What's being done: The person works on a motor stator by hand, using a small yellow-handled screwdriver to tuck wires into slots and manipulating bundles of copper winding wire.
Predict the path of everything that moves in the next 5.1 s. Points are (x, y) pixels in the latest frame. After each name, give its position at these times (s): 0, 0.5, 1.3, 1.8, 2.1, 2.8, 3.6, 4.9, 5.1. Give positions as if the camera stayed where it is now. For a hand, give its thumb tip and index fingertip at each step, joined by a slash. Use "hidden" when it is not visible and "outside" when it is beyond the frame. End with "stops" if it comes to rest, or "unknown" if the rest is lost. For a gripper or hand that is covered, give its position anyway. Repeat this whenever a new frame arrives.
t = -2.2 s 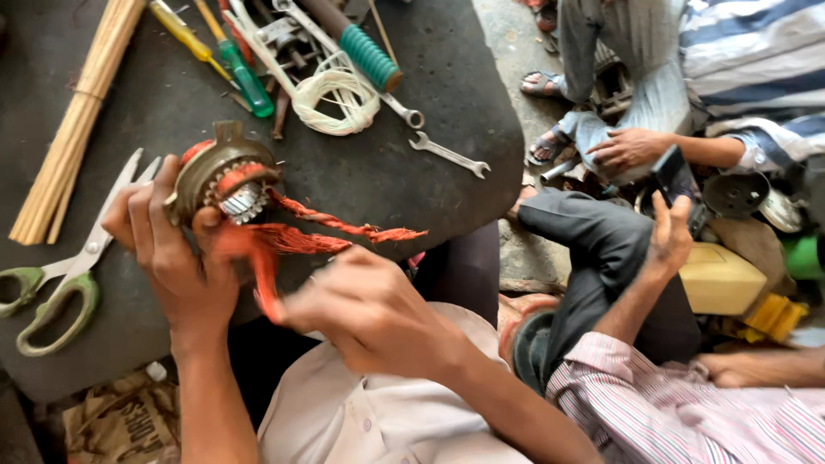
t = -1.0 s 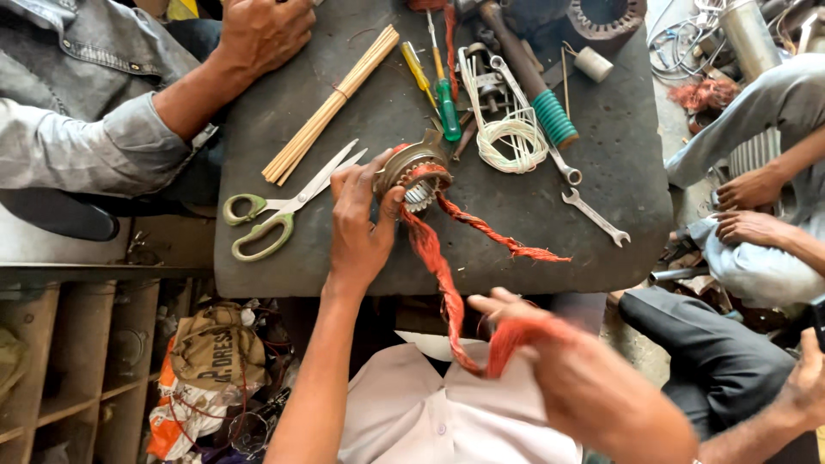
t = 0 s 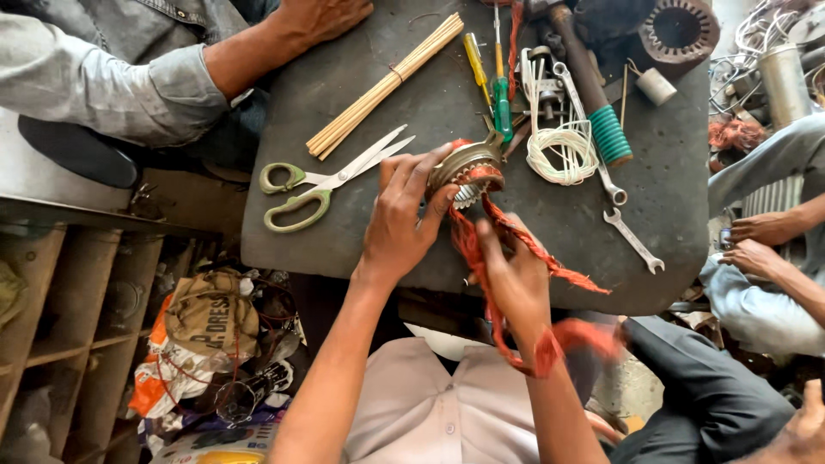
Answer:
small motor stator with copper wire tails: (467, 171) (459, 170) (428, 166) (431, 161) (428, 158) (438, 170) (451, 175) (441, 145) (439, 133)
left hand: (457, 190)/(447, 145) (449, 185)/(430, 140) (471, 263)/(447, 224) (444, 262)/(436, 236) (439, 260)/(435, 234) (381, 256)/(390, 229) (430, 414)/(429, 374) (427, 188)/(405, 148) (405, 183)/(395, 131)
right hand: (478, 224)/(477, 228) (483, 358)/(475, 330) (468, 379)/(464, 352) (450, 209)/(440, 186) (455, 204)/(456, 186) (515, 180)/(520, 167) (432, 258)/(411, 239) (476, 207)/(480, 182) (465, 186)/(487, 138)

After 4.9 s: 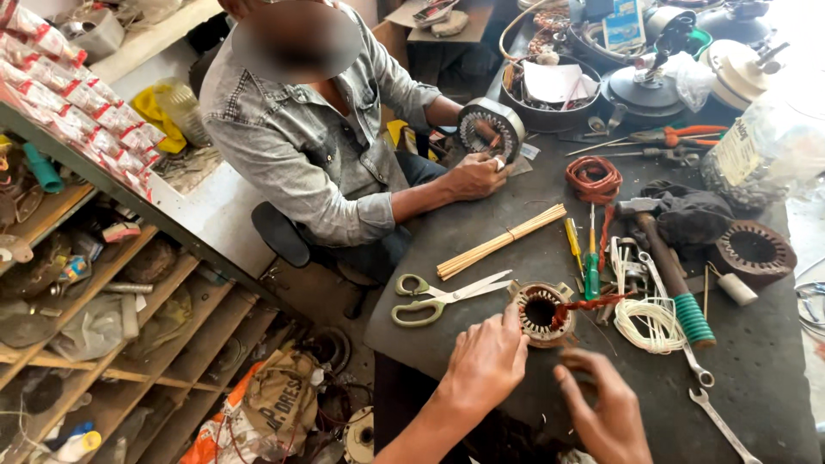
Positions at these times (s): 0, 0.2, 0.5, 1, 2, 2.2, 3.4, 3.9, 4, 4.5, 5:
small motor stator with copper wire tails: (541, 313) (541, 304) (548, 327) (543, 330) (561, 340) (556, 341) (554, 334) (528, 329) (525, 319) (527, 332) (526, 323)
left hand: (524, 341)/(513, 307) (507, 332)/(511, 294) (503, 337)/(519, 305) (507, 336)/(499, 337) (534, 354)/(526, 343) (519, 343)/(515, 350) (520, 353)/(509, 354) (496, 378)/(501, 391) (482, 398)/(487, 401) (470, 427)/(491, 448) (508, 369)/(542, 353)
right hand: (560, 372)/(566, 352) (554, 350)/(578, 318) (531, 364)/(575, 312) (524, 363)/(579, 307) (541, 371)/(595, 322) (538, 371)/(589, 322) (538, 364)/(584, 317) (539, 371)/(551, 305) (549, 371)/(576, 320) (509, 366)/(488, 352) (523, 371)/(509, 377)

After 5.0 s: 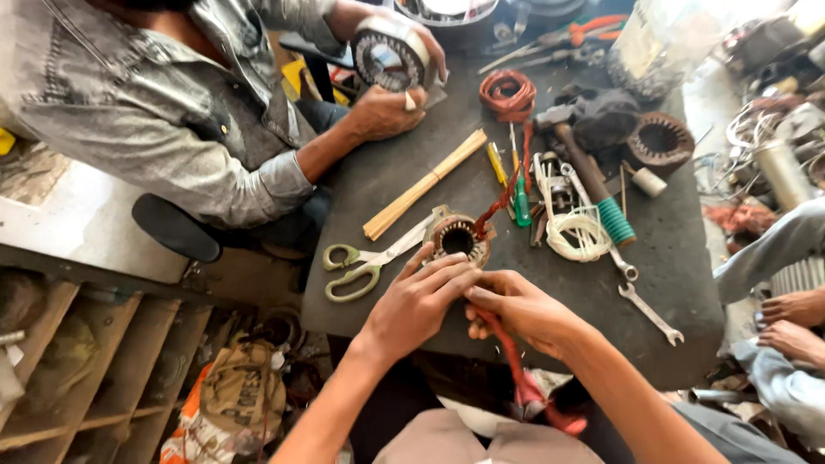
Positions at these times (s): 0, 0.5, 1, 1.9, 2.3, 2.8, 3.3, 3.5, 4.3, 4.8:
small motor stator with copper wire tails: (458, 241) (487, 229) (479, 225) (482, 232) (483, 229) (480, 238) (478, 242) (472, 240) (473, 244) (468, 249)
left hand: (449, 293)/(477, 269) (488, 276)/(505, 267) (503, 274)/(515, 262) (497, 297)/(515, 287) outside (514, 312)/(542, 289) (524, 293)/(515, 294) (525, 301)/(509, 296) (521, 312)/(506, 307) (514, 317)/(504, 314)
right hand: (464, 289)/(453, 298) (541, 304)/(524, 280) (521, 278)/(539, 286) (528, 297)/(538, 311) (538, 302)/(546, 293) (539, 307)/(541, 300) (532, 317)/(544, 310) (553, 323)/(543, 305) (535, 343)/(531, 329) (514, 334)/(523, 333)

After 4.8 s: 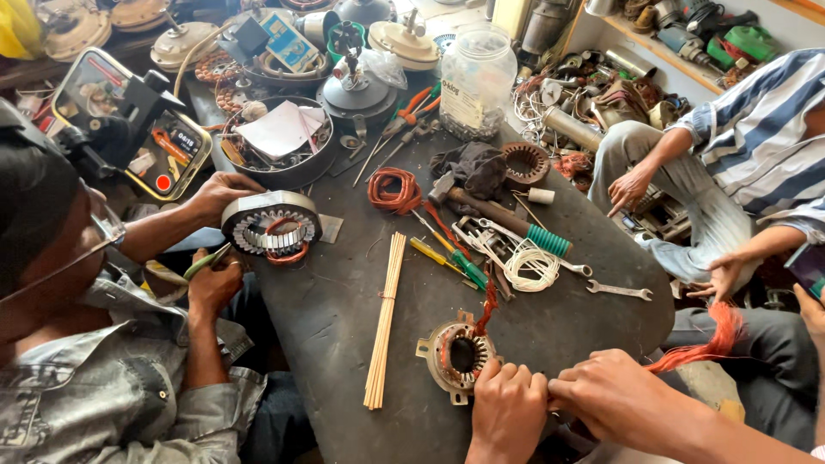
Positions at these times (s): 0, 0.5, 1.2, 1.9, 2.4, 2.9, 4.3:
small motor stator with copper wire tails: (460, 356) (461, 350) (451, 359) (451, 359) (474, 351) (499, 328) (518, 382)
left hand: (544, 390)/(534, 394) (549, 384)/(533, 389) outside/(460, 434) outside (501, 366)/(450, 344) (514, 349)/(491, 308) (526, 414)/(482, 373)
right hand: (560, 411)/(566, 403) (579, 402)/(561, 386) outside (500, 365)/(483, 335) (520, 354)/(514, 330) (588, 402)/(546, 380) (559, 407)/(564, 383)

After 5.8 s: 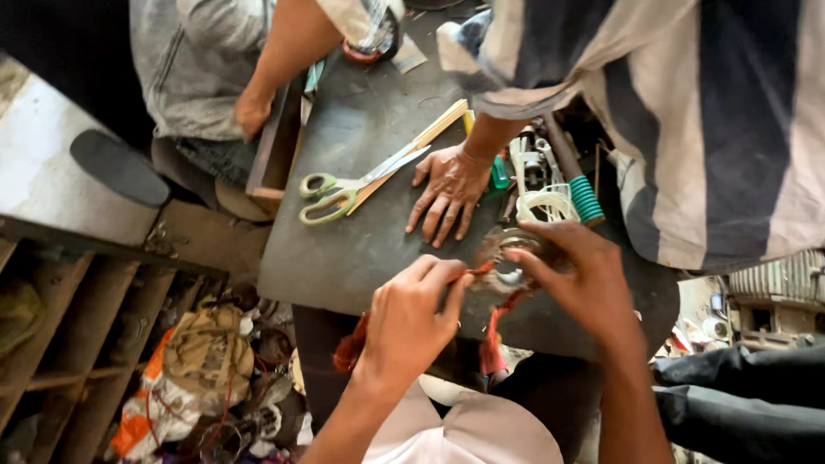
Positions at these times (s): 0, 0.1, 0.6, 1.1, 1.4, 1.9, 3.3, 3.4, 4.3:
small motor stator with copper wire tails: (511, 259) (514, 264) (515, 280) (527, 278) (524, 275) (510, 275) (504, 278) (500, 281) (498, 286)
left hand: (463, 279)/(459, 270) (464, 281)/(461, 271) (447, 299)/(443, 291) (476, 296)/(468, 299) (457, 285)/(454, 287) (445, 293)/(444, 286) (512, 377)/(497, 339) (471, 389)/(471, 329) (503, 319)/(482, 274)
right hand: (514, 258)/(524, 224) (518, 265)/(524, 227) (513, 314)/(536, 254) (542, 302)/(558, 256) (538, 296)/(555, 252) (518, 303)/(538, 253) (506, 318)/(476, 292) (504, 317)/(475, 294) (585, 263)/(588, 244)

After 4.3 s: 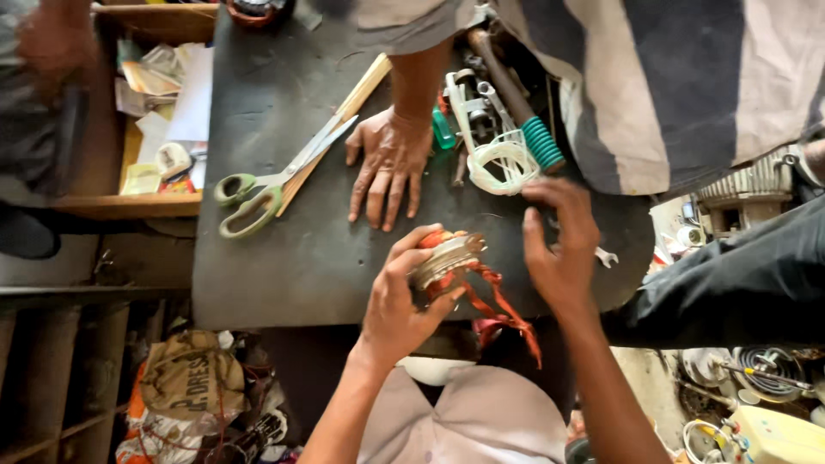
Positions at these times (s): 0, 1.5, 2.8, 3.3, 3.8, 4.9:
small motor stator with copper wire tails: (446, 260) (435, 251) (428, 248) (428, 246) (423, 241) hidden
left hand: (460, 292)/(425, 252) (454, 272)/(407, 238) (454, 276)/(409, 242) (450, 275)/(407, 240) (446, 268)/(402, 232) (429, 260)/(392, 226)
right hand: (532, 214)/(531, 194) (525, 197)/(536, 184) (446, 144)/(455, 119) (453, 150)/(458, 115) (450, 143)/(462, 105) (596, 171)/(540, 179)

